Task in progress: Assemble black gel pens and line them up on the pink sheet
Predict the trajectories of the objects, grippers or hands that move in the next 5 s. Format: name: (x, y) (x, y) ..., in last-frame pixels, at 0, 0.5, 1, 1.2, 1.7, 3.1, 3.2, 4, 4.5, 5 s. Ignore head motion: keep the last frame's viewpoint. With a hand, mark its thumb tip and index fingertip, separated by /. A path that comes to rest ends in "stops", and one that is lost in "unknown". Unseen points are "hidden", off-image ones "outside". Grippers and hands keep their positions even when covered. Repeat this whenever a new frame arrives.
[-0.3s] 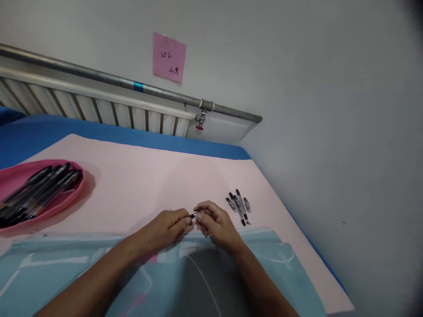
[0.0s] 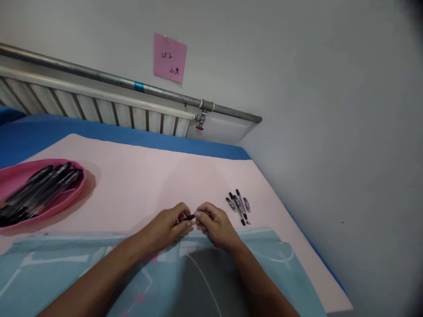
clear pen cap with black clip: (231, 204) (231, 204) (231, 204) (231, 204) (231, 204) (231, 204) (231, 204) (226, 204) (213, 203) (198, 211)
left hand: (192, 222)/(188, 223) (194, 224)/(191, 224) (194, 227)/(190, 225) (193, 224)/(191, 229) (194, 225)/(193, 228) (194, 226)/(191, 231) (194, 225)/(192, 229) (189, 219)/(185, 225) stops
right hand: (195, 212)/(197, 218) (195, 213)/(198, 222) (194, 215)/(198, 225) (194, 216)/(197, 224) (195, 213)/(199, 227) (194, 217)/(198, 227) (194, 216)/(199, 228) (230, 206)/(228, 205) (216, 201)/(216, 195) (200, 210)/(202, 206)

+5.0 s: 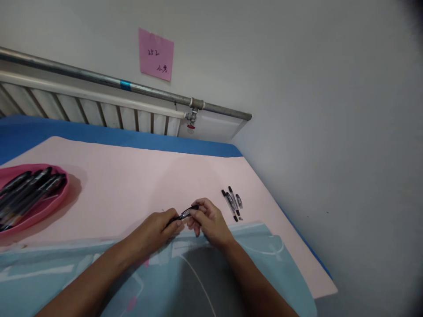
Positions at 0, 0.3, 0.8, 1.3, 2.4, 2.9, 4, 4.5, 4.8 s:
black gel pen: (177, 218) (177, 221) (176, 224) (177, 224) (19, 175) hidden hidden hidden hidden
black gel pen: (229, 204) (229, 204) (229, 204) (229, 204) (229, 204) (229, 204) (173, 223) (174, 228) (172, 231)
thin black ink refill: hidden hidden hidden hidden hidden hidden hidden (223, 199) (214, 202)
left hand: (182, 220)/(178, 228) (183, 224)/(177, 229) (183, 226)/(179, 228) (183, 225)/(179, 229) (28, 180)/(28, 177) (149, 193)/(153, 189) (182, 206)/(181, 211) (187, 210)/(182, 218) (187, 210)/(185, 217)
right hand: (192, 209)/(193, 205) (186, 218)/(183, 219) (181, 223)/(177, 224) (181, 222)/(179, 226) (175, 219)/(173, 219) (237, 191)/(233, 190) (220, 200)/(217, 198) (230, 205)/(228, 205) (221, 209)/(218, 207)

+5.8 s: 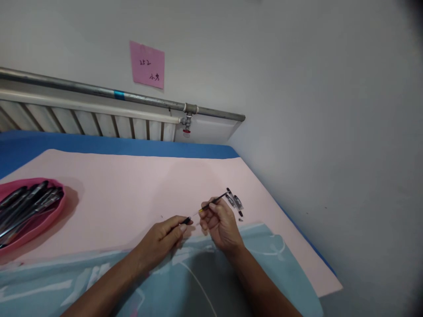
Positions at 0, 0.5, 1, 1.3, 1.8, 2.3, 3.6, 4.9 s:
black gel pen: (182, 225) (183, 225) (180, 224) (179, 219) (179, 222) (180, 222) (183, 229) (183, 233)
thin black ink refill: (209, 205) (207, 207) (189, 217) (186, 213) (187, 215) (188, 216) hidden hidden
left hand: (185, 225)/(192, 222) (186, 227)/(193, 229) (185, 223)/(189, 231) (182, 219)/(188, 220) (182, 222)/(188, 223) (183, 223)/(189, 223) (186, 232)/(189, 238) (185, 236)/(181, 248)
right hand: (209, 204)/(211, 204) (206, 207)/(207, 206) (206, 207)/(204, 196) (222, 200)/(219, 196) (220, 211)/(216, 212) (217, 213)/(213, 214) (196, 226)/(190, 224) (191, 228)/(189, 225)

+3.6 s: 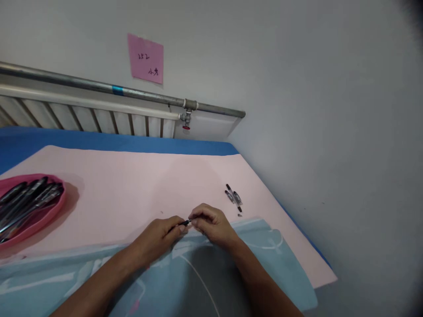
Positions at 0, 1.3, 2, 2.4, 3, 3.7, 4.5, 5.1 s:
black gel pen: (182, 224) (182, 228) (183, 229) (183, 229) (184, 230) (183, 228) (182, 222) (129, 180)
left hand: (186, 227)/(188, 233) (184, 230)/(181, 242) (184, 231)/(182, 242) (184, 231)/(182, 243) (184, 231)/(184, 241) (183, 232)/(179, 242) (182, 227)/(182, 226) (125, 186)/(132, 179)
right hand: (195, 221)/(190, 219) (191, 223)/(189, 219) (188, 223)/(192, 233) (186, 225)/(190, 234) (185, 223)/(192, 235) (187, 226)/(189, 233) (188, 214)/(192, 225) (185, 214)/(190, 226)

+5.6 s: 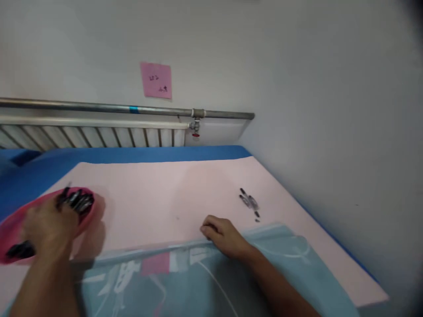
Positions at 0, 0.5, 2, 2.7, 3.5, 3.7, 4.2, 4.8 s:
black gel pen: (149, 191) (147, 193) (186, 225) (191, 226) (190, 227) stops
clear pen cap with black clip: (245, 201) hidden (214, 207) (204, 220) (201, 221) (202, 223) (200, 224) (198, 228)
right hand: (205, 227)/(207, 234) (242, 203)/(241, 201) (218, 206)/(218, 202) (206, 217)/(204, 216) (207, 218)/(205, 214) (207, 215)/(204, 215) (205, 221)/(204, 219) (203, 224)/(200, 222)

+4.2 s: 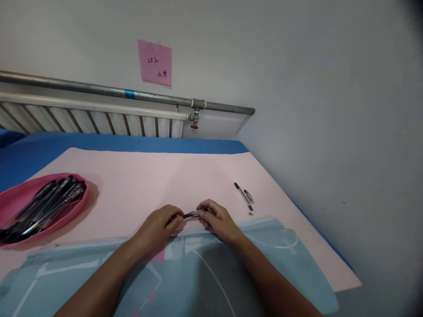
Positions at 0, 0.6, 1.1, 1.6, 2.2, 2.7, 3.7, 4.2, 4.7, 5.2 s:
black gel pen: (184, 217) (184, 219) (184, 218) (182, 222) (186, 225) (181, 215) hidden hidden hidden hidden
clear pen barrel with black grip: (244, 196) (244, 196) (244, 196) (244, 196) (244, 196) (244, 196) (244, 196) (231, 196) (203, 203) (197, 205)
clear pen cap with black clip: (194, 214) (192, 219) (193, 216) (190, 221) (192, 224) (188, 212) hidden hidden hidden hidden
left hand: (181, 217)/(185, 218) (183, 220)/(187, 222) (182, 219)/(186, 220) (187, 225)/(188, 225) (191, 229)/(191, 231) (186, 219)/(187, 219) (124, 185)/(127, 180) (162, 204)/(165, 200) (177, 212)/(180, 210) (183, 217)/(188, 217)
right hand: (199, 211)/(198, 209) (197, 215)/(194, 212) (199, 209)/(200, 213) (197, 215)/(195, 217) (195, 219)/(194, 220) (195, 213)/(193, 210) (239, 194)/(236, 191) (232, 201)/(230, 198) (204, 209)/(200, 203) (200, 210)/(199, 207)

